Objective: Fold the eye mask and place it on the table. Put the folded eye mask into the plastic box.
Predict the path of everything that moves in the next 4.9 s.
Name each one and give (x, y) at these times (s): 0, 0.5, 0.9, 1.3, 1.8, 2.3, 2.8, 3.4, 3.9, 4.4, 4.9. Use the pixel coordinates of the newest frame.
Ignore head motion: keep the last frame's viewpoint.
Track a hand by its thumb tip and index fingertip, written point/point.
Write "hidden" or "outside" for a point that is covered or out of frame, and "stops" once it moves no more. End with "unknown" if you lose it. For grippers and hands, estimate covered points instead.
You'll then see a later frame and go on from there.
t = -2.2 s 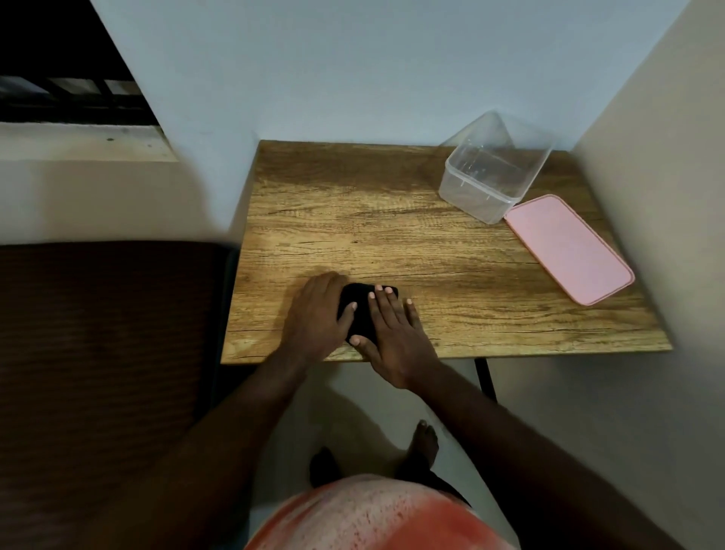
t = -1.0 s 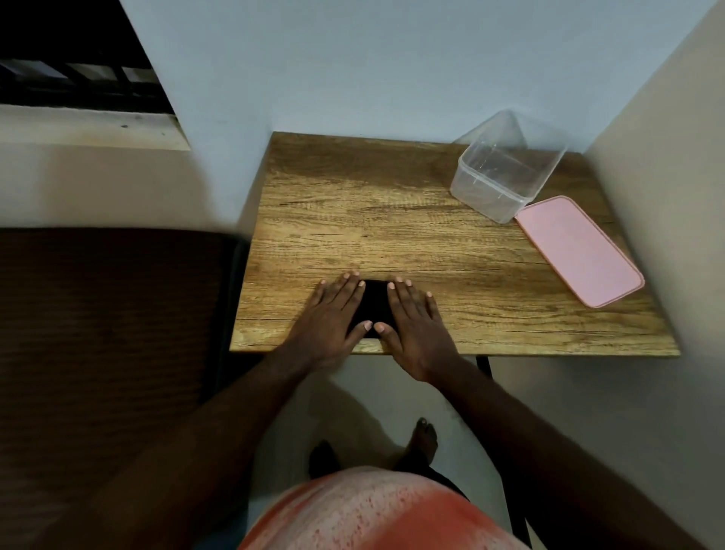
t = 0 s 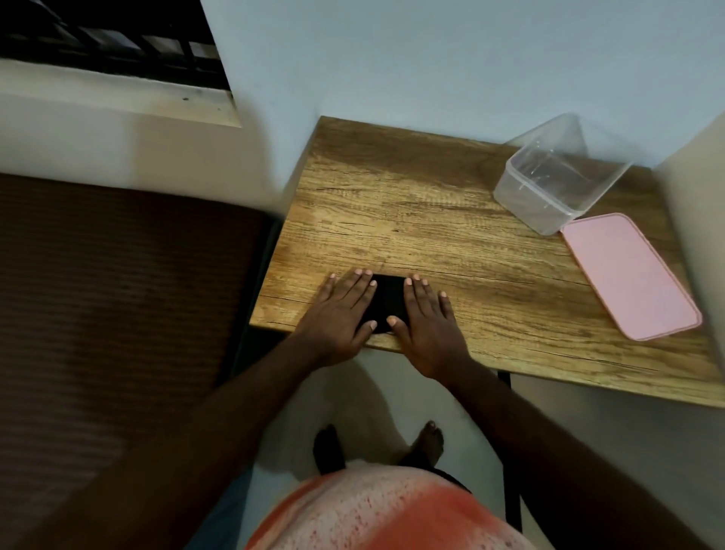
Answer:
black eye mask: (386, 302) (387, 298) (375, 310) (375, 310) (375, 310) (375, 310) (375, 310) (375, 310) (375, 310) (380, 306) (383, 296)
clear plastic box: (557, 177) (557, 177) (557, 177) (557, 177) (526, 176) (479, 221) (482, 216) (444, 205) (452, 204) stops
left hand: (375, 321)/(372, 278) (399, 302)/(393, 258) (505, 251)/(497, 216) (529, 219)/(523, 191) (480, 183)/(465, 167) (415, 177)/(416, 148) (421, 191)/(431, 171) (377, 207)/(377, 175) (353, 223)/(343, 222) (383, 303)/(378, 270) (386, 296)/(375, 289)
right hand: (392, 317)/(411, 281) (420, 304)/(433, 271) (554, 245)/(581, 216) (564, 228)/(575, 202) (519, 223)/(529, 220) (545, 237)/(558, 226) (482, 269)/(495, 243) (475, 240)/(485, 249) (484, 248)/(503, 224) (396, 316)/(399, 298) (401, 306)/(407, 291)

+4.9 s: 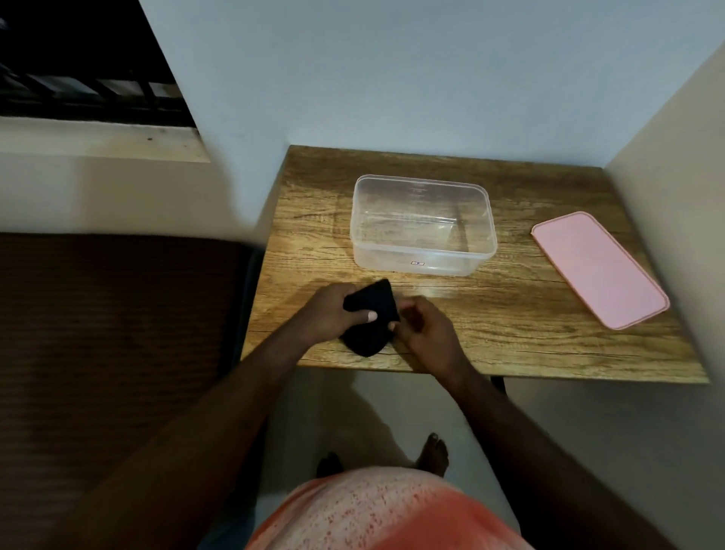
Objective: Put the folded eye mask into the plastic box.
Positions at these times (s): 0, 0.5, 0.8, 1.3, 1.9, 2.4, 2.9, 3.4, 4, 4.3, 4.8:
black eye mask: (372, 316) (397, 245) (400, 204) (381, 223) (382, 235) (374, 233) (369, 232) (378, 231) (374, 230) (381, 234) (391, 233)
left hand: (376, 316)/(364, 311) (379, 247)/(369, 215) (382, 210)/(379, 179) (348, 211)/(344, 195) (359, 213)/(354, 195) (359, 212)/(356, 193) (357, 212)/(360, 194) (363, 213)/(356, 188) (368, 235)/(357, 189) (373, 224)/(349, 170) (519, 240)/(528, 192)
right hand: (391, 325)/(396, 309) (407, 257)/(413, 243) (408, 215)/(410, 174) (393, 229)/(386, 205) (394, 247)/(391, 218) (380, 242)/(376, 215) (358, 249)/(364, 228) (383, 250)/(381, 222) (362, 243)/(368, 216) (386, 250)/(388, 210) (536, 248)/(536, 247)

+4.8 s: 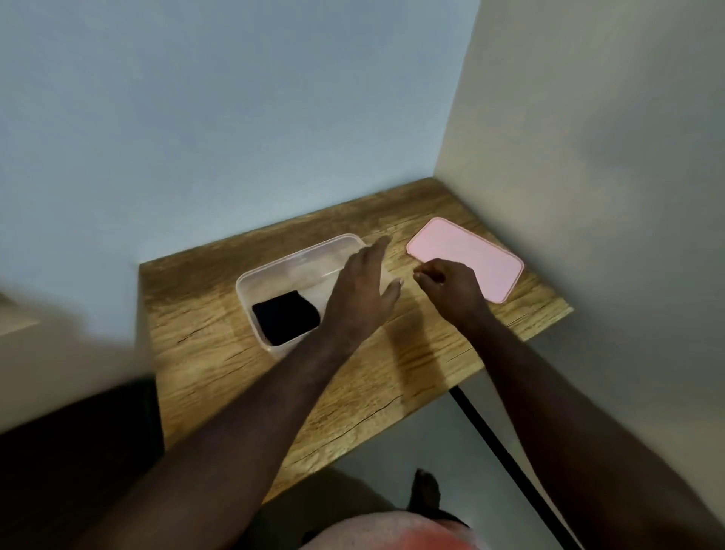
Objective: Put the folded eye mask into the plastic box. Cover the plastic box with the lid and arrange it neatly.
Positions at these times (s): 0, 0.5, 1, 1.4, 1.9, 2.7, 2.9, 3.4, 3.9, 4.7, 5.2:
clear plastic box: (308, 294) (308, 294) (308, 294) (308, 294) (308, 294) (308, 294) (308, 294) (308, 294) (308, 294) (334, 332) (334, 332)
pink plastic lid: (467, 255) (467, 255) (467, 258) (448, 250) (470, 205) (373, 216) (345, 230) (302, 283) (313, 290) stops
left hand: (401, 280)/(388, 237) (467, 297)/(465, 266) (466, 299)/(467, 269) (462, 265)/(468, 259) (445, 182)/(449, 178) (292, 201)/(295, 200) (259, 216)/(261, 214) (222, 278)/(226, 276) (237, 289)/(234, 288) (238, 281)/(236, 282) (239, 280)/(243, 292)
right hand: (417, 275)/(416, 272) (485, 298)/(487, 293) (481, 296)/(487, 293) (474, 275)/(488, 278) (527, 174)/(526, 171) (447, 174)/(442, 188) (415, 195)/(412, 201) (369, 252)/(365, 249) (382, 261)/(379, 251) stops

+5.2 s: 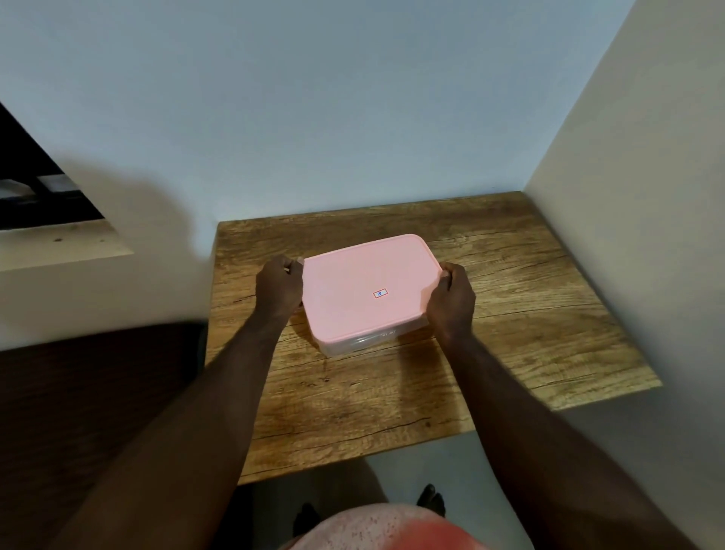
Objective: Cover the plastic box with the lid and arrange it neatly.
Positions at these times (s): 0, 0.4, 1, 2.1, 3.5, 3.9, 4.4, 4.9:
clear plastic box: (376, 335) (365, 334) (357, 333) (305, 332) (315, 343) (340, 336) (326, 331) (282, 363)
pink plastic lid: (370, 288) (369, 285) (367, 283) (353, 282) (340, 281) (349, 285) (342, 280) (323, 286)
left hand: (299, 259)/(299, 270) (298, 261)/(291, 267) (323, 314)/(322, 340) (351, 332)/(345, 347) (278, 299)/(271, 314) (325, 331)/(320, 354) (327, 331)/(331, 354) (275, 302)/(260, 322)
right hand: (447, 275)/(447, 265) (443, 265)/(446, 260) (336, 326)/(328, 354) (388, 316)/(384, 335) (403, 296)/(408, 311) (356, 315)/(348, 333) (339, 323)/(333, 348) (349, 323)/(356, 346)

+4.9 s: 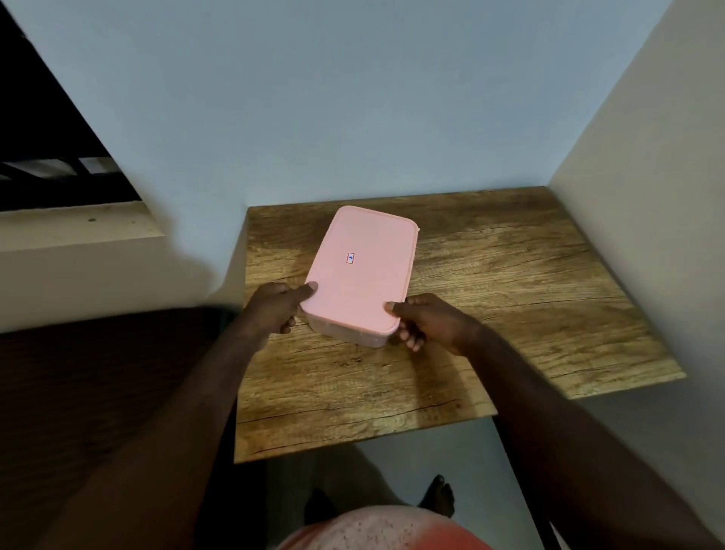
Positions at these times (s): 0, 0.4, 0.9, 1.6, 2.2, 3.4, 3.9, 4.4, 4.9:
clear plastic box: (352, 328) (377, 327) (385, 307) (346, 313) (342, 311) (338, 292) (327, 257) (320, 239) (318, 235)
pink plastic lid: (362, 268) (376, 264) (384, 266) (342, 266) (341, 264) (332, 247) (322, 215) (315, 199) (313, 195)
left hand: (316, 282)/(300, 301) (355, 303)/(350, 325) (374, 308)/(376, 336) (298, 264)/(294, 275) (320, 259)/(282, 228) (296, 295)/(312, 241) (285, 260)/(302, 211) (282, 240)/(297, 194) (282, 235)/(295, 190)
right hand: (387, 305)/(393, 327) (415, 301)/(414, 319) (390, 316)/(375, 338) (402, 272)/(422, 261) (365, 258)/(400, 229) (360, 292)/(356, 237) (354, 257)/(343, 206) (344, 238)/(335, 191) (344, 235)/(333, 187)

